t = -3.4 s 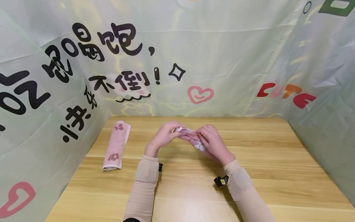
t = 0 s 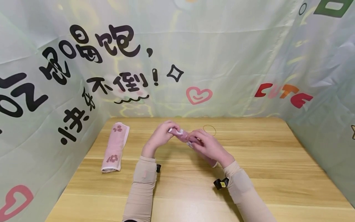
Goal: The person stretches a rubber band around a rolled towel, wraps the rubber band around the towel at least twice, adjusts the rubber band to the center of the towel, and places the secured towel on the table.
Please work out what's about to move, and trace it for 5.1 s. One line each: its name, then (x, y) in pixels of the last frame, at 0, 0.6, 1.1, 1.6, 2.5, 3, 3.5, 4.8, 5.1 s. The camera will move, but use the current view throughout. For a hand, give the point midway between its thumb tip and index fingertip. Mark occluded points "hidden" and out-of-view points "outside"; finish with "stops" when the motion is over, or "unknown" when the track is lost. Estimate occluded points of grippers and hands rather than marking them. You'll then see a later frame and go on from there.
dark pink rolled towel with white flowers: (192, 142) (195, 145) (196, 141) (195, 141) (197, 149) (197, 150) (192, 145) (192, 141) (192, 141)
left hand: (182, 133) (185, 134) (189, 132) (185, 134) (188, 132) (188, 132) (181, 129) stops

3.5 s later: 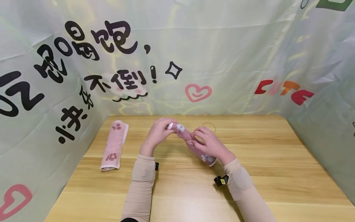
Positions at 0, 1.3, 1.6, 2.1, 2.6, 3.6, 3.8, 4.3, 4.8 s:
dark pink rolled towel with white flowers: (191, 143) (191, 139) (191, 139) (195, 137) (191, 140) (189, 142) (189, 141) (186, 141) (184, 141)
thin brown rubber band: (192, 138) (190, 136) (190, 136) (194, 136) (191, 139) (191, 141) (191, 141) (186, 141) (184, 141)
left hand: (180, 127) (183, 126) (183, 125) (189, 134) (186, 139) (184, 140) (184, 139) (183, 139) (181, 140)
right hand: (195, 141) (192, 141) (192, 141) (198, 138) (195, 143) (195, 145) (194, 144) (189, 145) (187, 147)

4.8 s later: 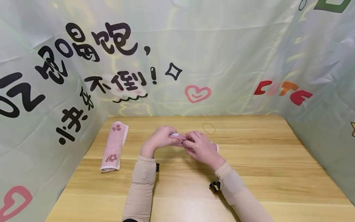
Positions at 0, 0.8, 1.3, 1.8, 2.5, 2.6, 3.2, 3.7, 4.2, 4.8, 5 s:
dark pink rolled towel with white flowers: (184, 141) (187, 139) (189, 139) (195, 137) (187, 139) (186, 140) (186, 143) (187, 143) (194, 138) (193, 139) (191, 139)
thin brown rubber band: (184, 141) (189, 139) (192, 139) (196, 137) (188, 140) (186, 140) (186, 142) (190, 143) (195, 139) (194, 139) (192, 139)
left hand: (181, 140) (180, 140) (181, 139) (190, 135) (184, 141) (184, 141) (184, 143) (184, 145) (191, 137) (190, 135) (189, 136)
right hand: (187, 147) (192, 144) (194, 140) (199, 138) (191, 145) (190, 147) (191, 149) (193, 146) (199, 140) (197, 140) (195, 140)

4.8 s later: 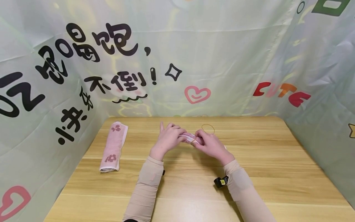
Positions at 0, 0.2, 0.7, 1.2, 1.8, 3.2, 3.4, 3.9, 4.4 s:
dark pink rolled towel with white flowers: (192, 139) (190, 139) (185, 143) (187, 142) (193, 136) stops
thin brown rubber band: (194, 140) (191, 140) (186, 143) (188, 142) (193, 135) (191, 139) (190, 137) (191, 138) (193, 136)
left hand: (190, 136) (188, 136) (185, 141) (182, 139) (188, 133) (188, 142) (187, 140) stops
right hand: (197, 141) (194, 141) (190, 149) (192, 145) (200, 139) (195, 144) (193, 143) (195, 145) (199, 138)

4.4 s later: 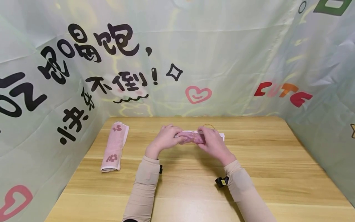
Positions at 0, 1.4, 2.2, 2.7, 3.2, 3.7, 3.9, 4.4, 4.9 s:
dark pink rolled towel with white flowers: (192, 137) (189, 141) (189, 139) (188, 136) (190, 133) (193, 130) (194, 131) (195, 128) (188, 126)
thin brown rubber band: (194, 136) (190, 140) (190, 139) (191, 136) (190, 132) (193, 130) (194, 131) (195, 128) (188, 126)
left hand: (187, 140) (190, 141) (187, 142) (181, 140) (182, 134) (183, 131) (182, 133) (176, 129) (168, 124)
right hand: (200, 138) (195, 146) (195, 144) (195, 139) (207, 135) (216, 132) (218, 131) (220, 130) (215, 129)

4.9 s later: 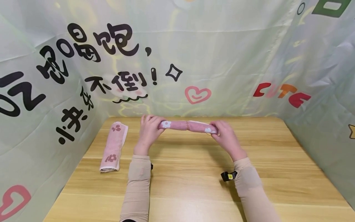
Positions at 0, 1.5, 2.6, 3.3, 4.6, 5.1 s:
dark pink rolled towel with white flowers: (187, 126) (168, 120) (168, 124) stops
thin brown rubber band: (187, 126) (169, 120) (168, 124) stops
left hand: (168, 124) (153, 119) (154, 124) (155, 122) (152, 114) (142, 115)
right hand: (214, 129) (190, 120) (189, 123) (187, 121) (200, 123) (208, 125)

